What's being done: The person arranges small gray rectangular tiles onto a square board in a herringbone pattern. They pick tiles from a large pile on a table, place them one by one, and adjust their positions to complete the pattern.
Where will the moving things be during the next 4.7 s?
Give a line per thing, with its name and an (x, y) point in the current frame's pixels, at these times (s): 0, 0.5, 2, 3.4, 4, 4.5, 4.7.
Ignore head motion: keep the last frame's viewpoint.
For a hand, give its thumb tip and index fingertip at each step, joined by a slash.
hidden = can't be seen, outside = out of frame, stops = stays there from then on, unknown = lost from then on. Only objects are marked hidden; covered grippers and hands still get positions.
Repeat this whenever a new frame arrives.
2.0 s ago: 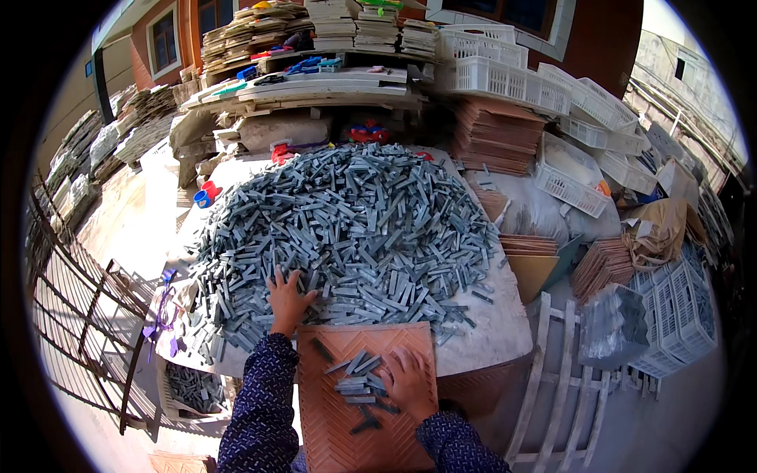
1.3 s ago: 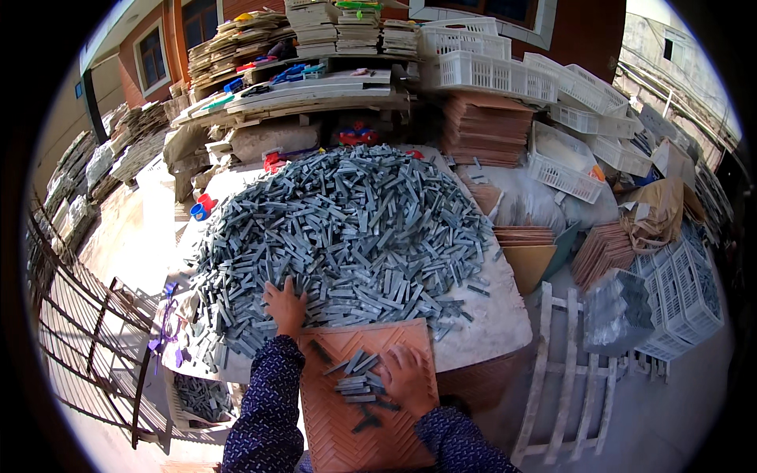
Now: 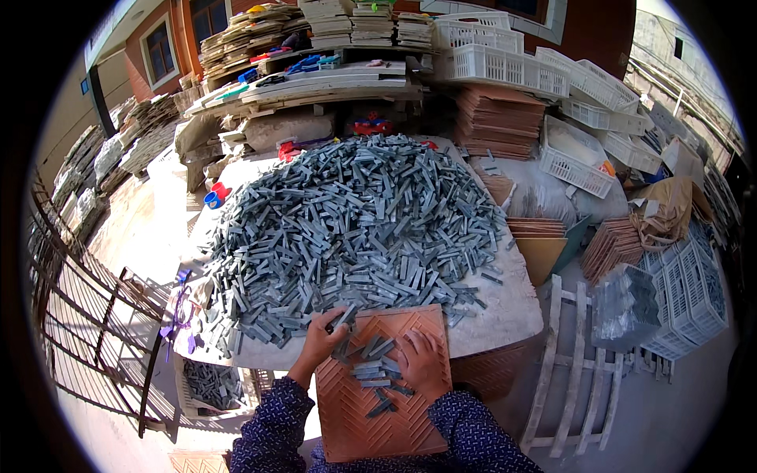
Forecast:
small handful of gray tiles: (342, 320) (376, 359) (376, 359) (376, 359) hidden hidden hidden
handful of gray tiles: hidden hidden (289, 253) (311, 275) (356, 336) (377, 359) (377, 359)
left hand: (345, 326)/(346, 311) (312, 338)/(297, 307) (315, 256)/(295, 239) (321, 280)/(312, 264) (363, 343)/(362, 320) (333, 248)/(299, 234) (338, 247)/(302, 227)

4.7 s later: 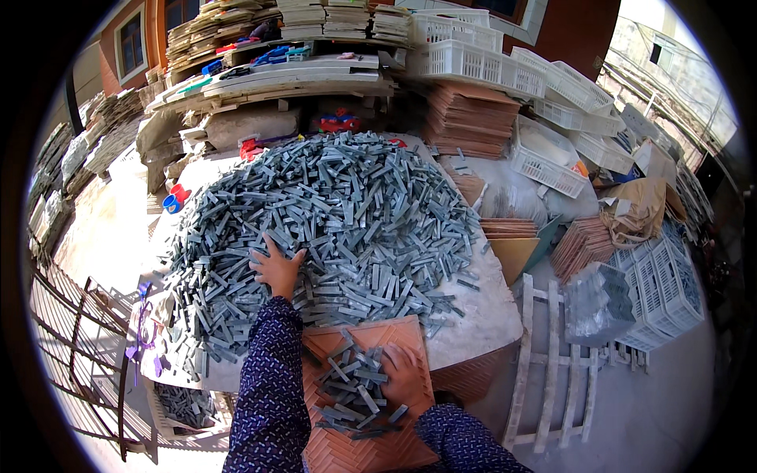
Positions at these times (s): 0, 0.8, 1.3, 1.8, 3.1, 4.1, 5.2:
handful of gray tiles: (352, 378) (352, 378) (352, 378) (352, 378) (356, 396) (362, 403) (349, 397)
handful of gray tiles: hidden hidden (272, 257) (291, 258) (344, 356) (353, 374) (340, 380)
gray rectangular tile: hidden hidden hidden hidden hidden (415, 429) (428, 442)
left hand: (300, 254)/(261, 233) (291, 259)/(267, 245) (289, 260)/(263, 239) (303, 271)/(297, 254) (359, 364)/(344, 331) (353, 373)/(353, 340) (341, 453)/(339, 442)
right hand: (382, 377)/(380, 355) (382, 377)/(377, 354) (381, 375)/(377, 353) (379, 375)/(375, 352) (363, 363)/(361, 339) (372, 368)/(368, 351) (434, 449)/(436, 441)

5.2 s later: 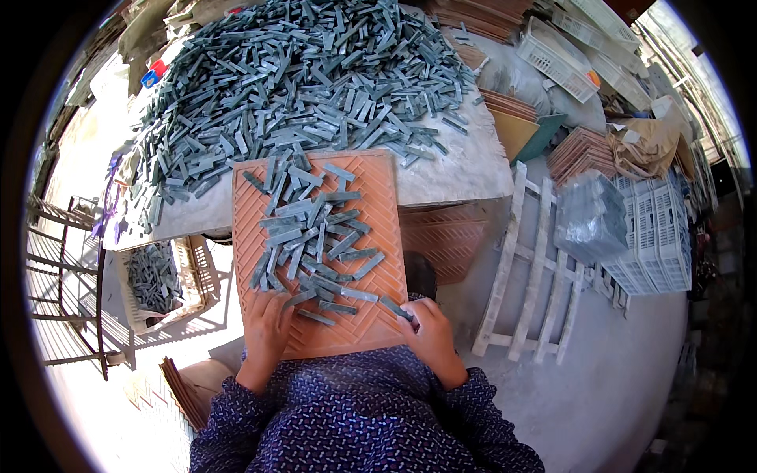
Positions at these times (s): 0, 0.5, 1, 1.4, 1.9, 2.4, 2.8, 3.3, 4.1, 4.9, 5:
gray rectangular tile: (395, 309) (404, 310) (395, 332) (389, 339) (383, 334) (379, 326) stops
gray rectangular tile: (358, 294) (358, 294) (358, 294) (340, 311) (350, 313) (359, 328) (355, 331) (356, 335) stops
gray rectangular tile: (369, 265) (369, 265) (369, 265) (369, 265) (369, 265) (369, 265) (369, 265) (369, 265) (362, 290) (373, 317) (373, 316)
gray rectangular tile: (338, 307) (338, 307) (338, 307) (338, 307) (338, 307) (338, 307) (338, 307) (338, 307) (338, 307) (349, 327) (351, 326)
left hand: (292, 312)/(290, 295) (238, 298)/(227, 274) (288, 326)/(289, 312) (334, 331)/(337, 314) (347, 323)/(345, 311) (355, 340)/(350, 329) (346, 348)/(343, 336) (342, 354)/(348, 330) (343, 356)/(355, 333) (345, 342)/(343, 330) (346, 343)/(344, 331)
right hand: (402, 318)/(405, 308) (403, 324)/(406, 316) (402, 344)/(405, 335) (395, 347)/(399, 338) (389, 341)/(391, 333) (377, 333)/(375, 316) (369, 330)/(365, 324) (368, 315)/(368, 309) (375, 299)/(375, 289) (386, 324)/(385, 316) (386, 325)/(384, 315)

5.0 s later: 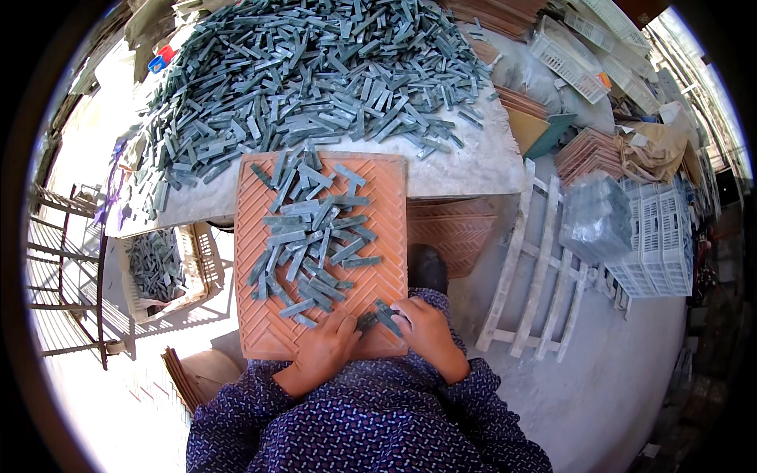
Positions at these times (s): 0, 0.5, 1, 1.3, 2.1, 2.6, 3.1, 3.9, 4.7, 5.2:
gray rectangular tile: (361, 261) (361, 261) (360, 261) (376, 277) (386, 299) (385, 299) (384, 299) hidden hidden (388, 307)
gray rectangular tile: hidden hidden hidden hidden hidden (357, 296) (345, 305) (361, 312) hidden hidden
left hand: (355, 337)/(353, 324) (350, 334)/(357, 319) (342, 318)/(347, 303) (343, 295)/(346, 279) (363, 316)/(365, 300) (346, 308)/(346, 293) (339, 315)/(338, 301) (329, 310)/(333, 294) (353, 308)/(355, 291) (345, 317)/(351, 295)
right hand: (396, 319)/(395, 308) (394, 321)/(393, 310) (376, 280)/(376, 267) (383, 287)/(385, 271) (397, 314)/(401, 302) (396, 314)/(400, 306) (391, 308)/(398, 301) (372, 309)/(369, 302) (387, 297)/(384, 285) (372, 282)/(369, 276)

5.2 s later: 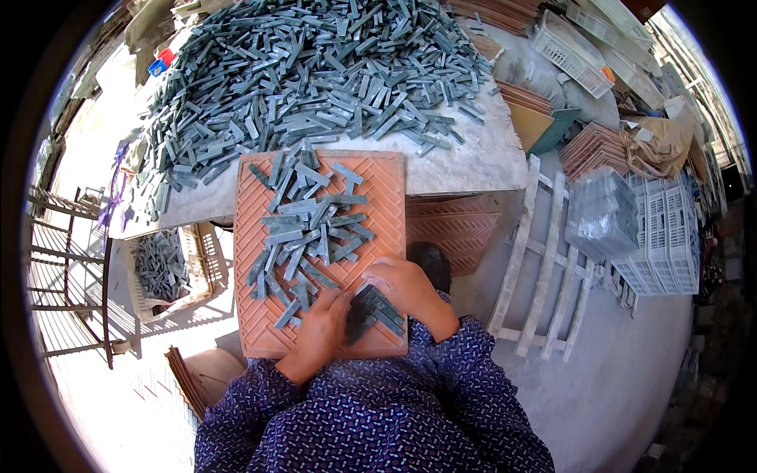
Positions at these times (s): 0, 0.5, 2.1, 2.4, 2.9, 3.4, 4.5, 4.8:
gray rectangular tile: (348, 248) (347, 249) (395, 276) (392, 279) (389, 277) hidden hidden hidden
gray rectangular tile: hidden hidden (363, 232) (363, 232) (363, 232) (363, 232) (382, 246) (395, 265)
gray rectangular tile: hidden hidden hidden hidden hidden hidden (373, 235) (383, 246)
left hand: (345, 315)/(351, 293) (348, 311)/(359, 288) (351, 264)/(356, 249) (359, 269)/(357, 250) (354, 293)/(356, 274) (350, 300)/(354, 280) (351, 299)/(358, 281) (374, 270)/(374, 253)
right hand: (372, 280)/(369, 274) (361, 252)/(354, 243) (399, 283)/(404, 273) (401, 291)/(404, 282) (383, 282)/(384, 267) (370, 283)/(363, 273) (385, 256)/(387, 241) (399, 274)/(401, 259)

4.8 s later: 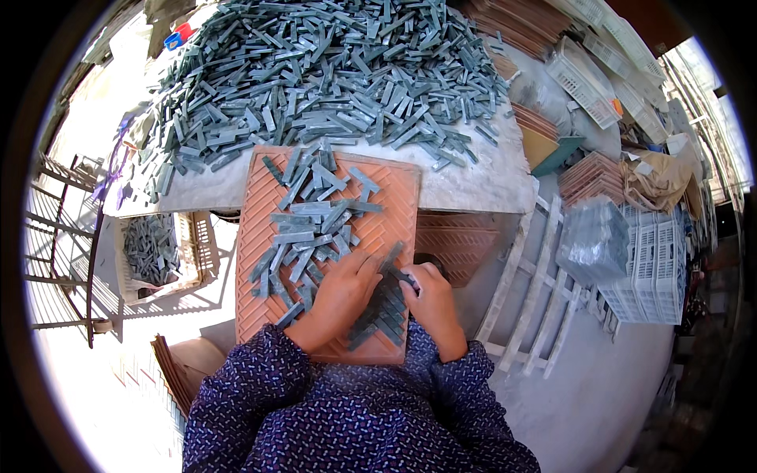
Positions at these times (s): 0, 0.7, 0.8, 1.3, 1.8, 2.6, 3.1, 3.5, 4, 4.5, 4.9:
gray rectangular tile: (390, 255) (359, 268) (363, 273) (368, 273) (370, 272) hidden hidden hidden hidden hidden hidden
gray rectangular tile: hidden hidden hidden hidden hidden hidden (363, 217) (377, 222) (399, 252) (392, 248) hidden
gray rectangular tile: hidden (335, 254) (335, 254) (335, 254) (335, 254) (335, 254) (335, 254) (350, 254) (368, 253) (369, 275) (367, 266)
left hand: (380, 278)/(381, 262) (348, 279)/(349, 267) (352, 285)/(353, 274) (355, 289)/(356, 279) (355, 279)/(360, 270) (368, 285)/(381, 262) (355, 289)/(366, 266) (336, 266)/(339, 253) (363, 261)/(369, 255) (351, 270)/(358, 271) (353, 285)/(353, 270)
right hand: (402, 284)/(405, 270) (395, 283)/(402, 275) (394, 280)/(401, 274) (398, 276)/(403, 270) (373, 219)/(373, 204) (406, 278)/(410, 266) (396, 262)/(398, 252) (385, 230)/(387, 218) (406, 256)/(408, 251) (396, 270)/(395, 252) (379, 263)/(375, 248)

